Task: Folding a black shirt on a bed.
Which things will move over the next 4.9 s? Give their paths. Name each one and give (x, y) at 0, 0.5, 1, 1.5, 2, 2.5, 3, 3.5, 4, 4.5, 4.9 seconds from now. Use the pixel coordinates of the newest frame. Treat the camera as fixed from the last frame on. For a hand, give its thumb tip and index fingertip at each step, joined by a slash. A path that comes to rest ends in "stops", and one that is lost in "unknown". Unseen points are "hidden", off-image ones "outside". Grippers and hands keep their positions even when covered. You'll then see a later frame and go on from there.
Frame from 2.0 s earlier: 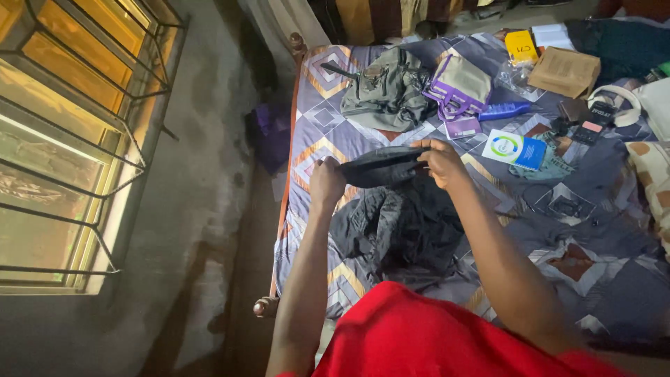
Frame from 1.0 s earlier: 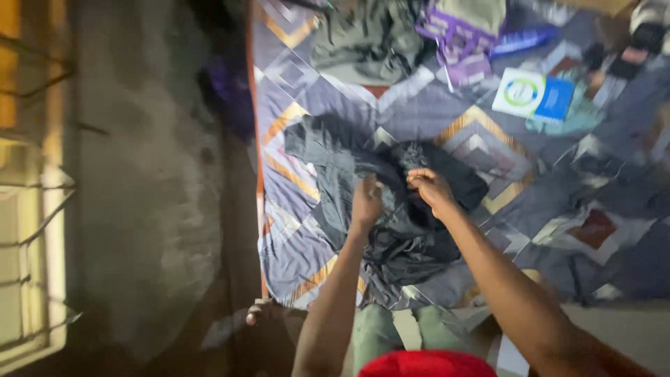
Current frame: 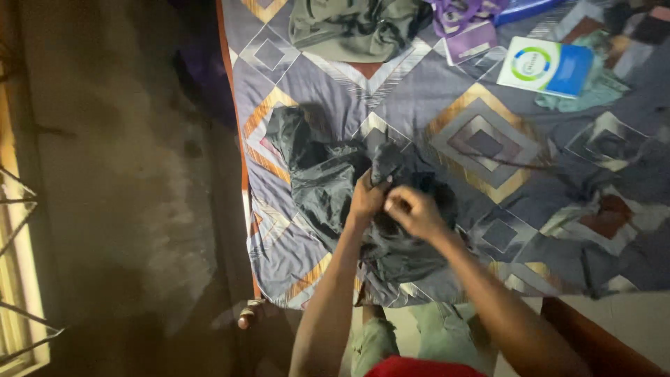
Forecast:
black shirt: (366, 199) (407, 214) (389, 225) (409, 241) (357, 262) (340, 209) (345, 177) (352, 174) (353, 173) (367, 168) (367, 169)
left hand: (388, 176)/(386, 168) (415, 199)/(414, 167) (332, 180)/(358, 166) (364, 202)/(359, 178) (335, 212)/(336, 208) (274, 170)/(275, 171) (318, 148)/(301, 139) (378, 167)/(373, 168) (352, 153)/(360, 151) (390, 114)/(395, 115) (416, 124)/(405, 140)
right hand: (391, 203)/(394, 195) (441, 164)/(439, 122) (415, 189)/(407, 170) (455, 208)/(443, 193) (342, 233)/(357, 210) (375, 156)/(382, 142) (362, 130)/(379, 102) (389, 174)/(391, 169) (367, 173)/(381, 158) (428, 142)/(444, 125) (402, 162)/(412, 168)

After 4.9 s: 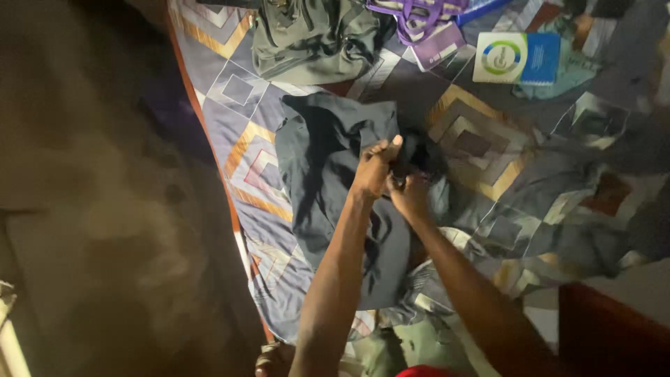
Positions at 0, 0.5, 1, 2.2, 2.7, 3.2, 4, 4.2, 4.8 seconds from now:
black shirt: (354, 191) (372, 199) (376, 203) (384, 198) (381, 197) (373, 189) (371, 196) stops
left hand: (394, 138)/(386, 157) (393, 137)/(399, 140) (400, 124)/(405, 130) (391, 118)/(397, 123) (405, 158)/(400, 164) (347, 216)/(348, 211) (364, 276)/(350, 262) (368, 277)/(355, 263) (344, 278)/(345, 269)
right hand: (387, 175)/(398, 179) (417, 180)/(430, 166) (443, 191)/(472, 194) (450, 196)/(464, 185) (471, 189)/(484, 173) (394, 271)/(395, 250) (389, 246)/(391, 233) (377, 272)/(375, 257) (410, 236)/(412, 240)

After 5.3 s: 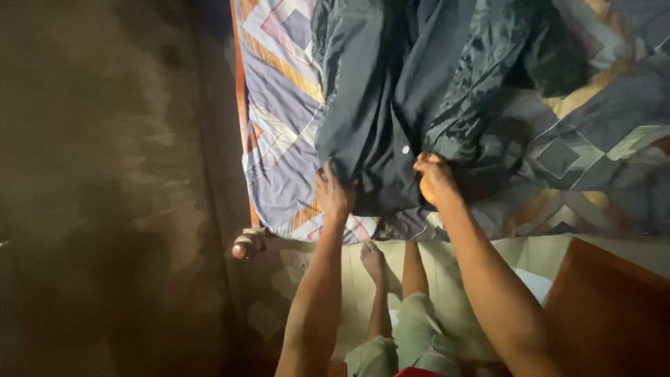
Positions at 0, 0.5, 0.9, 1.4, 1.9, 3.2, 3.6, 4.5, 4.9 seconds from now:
black shirt: (419, 94) (417, 86) (415, 88) (415, 94) (416, 87) (422, 74) stops
left hand: (352, 179)/(330, 160) (371, 175)/(368, 158) (366, 149)/(363, 145) (372, 152)/(365, 150) (437, 175)/(424, 159) (383, 157)/(378, 150) (382, 153)/(387, 148) (383, 165)/(389, 153) (388, 163)/(389, 156)
right hand: (417, 161)/(418, 155) (389, 152)/(389, 147) (401, 148)/(399, 145) (407, 144)/(405, 143) (434, 118)/(427, 119) (390, 150)/(397, 158) (394, 145)/(399, 154) (401, 157)/(399, 162) (389, 154)/(390, 161)

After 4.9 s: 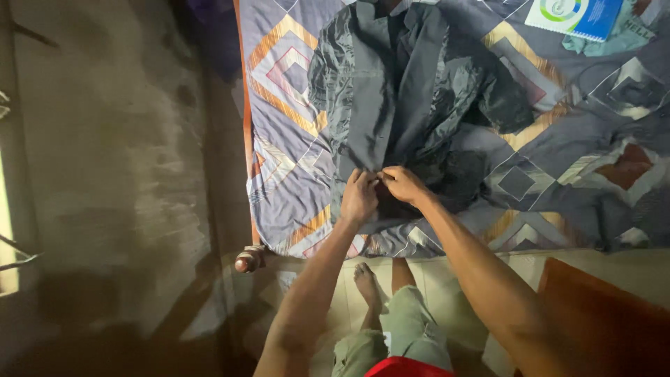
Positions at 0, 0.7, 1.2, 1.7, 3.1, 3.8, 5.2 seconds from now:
left hand: (375, 183)/(376, 178) (371, 188)/(374, 181) (373, 186)/(371, 181) (375, 192)/(382, 177) (371, 167)/(363, 164) (366, 147)/(356, 142) (375, 123)/(376, 130)
right hand: (377, 176)/(378, 182) (384, 178)/(389, 181) (384, 175)/(391, 180) (381, 172)/(387, 180) (384, 171)/(386, 167) (392, 148)/(390, 144) (388, 127)/(391, 125)

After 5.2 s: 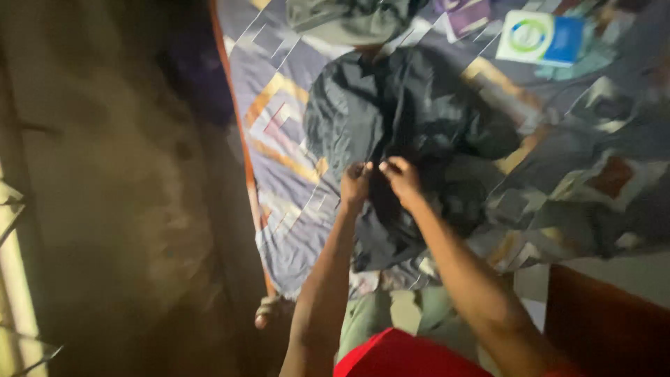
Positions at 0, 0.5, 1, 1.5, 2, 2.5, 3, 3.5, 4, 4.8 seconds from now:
left hand: (371, 163)/(372, 168) (385, 165)/(376, 163) (380, 168)/(376, 164) (376, 172)/(381, 169) (376, 178)/(382, 167) (379, 170)/(383, 164) (382, 170)/(380, 171) (381, 168)/(376, 166) (394, 164)/(392, 149) (413, 145)/(403, 144)
right hand: (384, 164)/(386, 161) (393, 164)/(391, 165) (389, 164)/(393, 169) (390, 168)/(394, 172) (390, 159)/(390, 170) (391, 155)/(385, 163) (388, 165)/(394, 170) (385, 164)/(392, 155) (409, 160)/(410, 159) (429, 140)/(414, 146)

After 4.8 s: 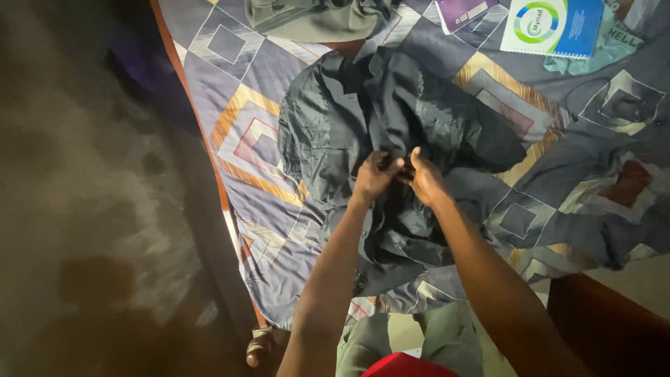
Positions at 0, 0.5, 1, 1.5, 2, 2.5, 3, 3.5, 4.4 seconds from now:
black shirt: (385, 165) (388, 172) (385, 173) (382, 168) (386, 166) (394, 181) (395, 190) stops
left hand: (398, 160)/(388, 155) (389, 158)/(391, 165) (384, 177)/(383, 165) (365, 174)/(360, 167) (360, 171)/(349, 166) (362, 158)/(364, 173) (369, 187)/(367, 181) (365, 194)/(368, 185) (371, 195)/(369, 185)
right hand: (416, 150)/(400, 156) (393, 167)/(392, 165) (390, 161)/(393, 164) (391, 163)/(397, 163) (383, 163)/(389, 167) (388, 164)/(391, 160) (382, 168)/(384, 174) (379, 169)/(383, 175) (382, 179)/(384, 178)

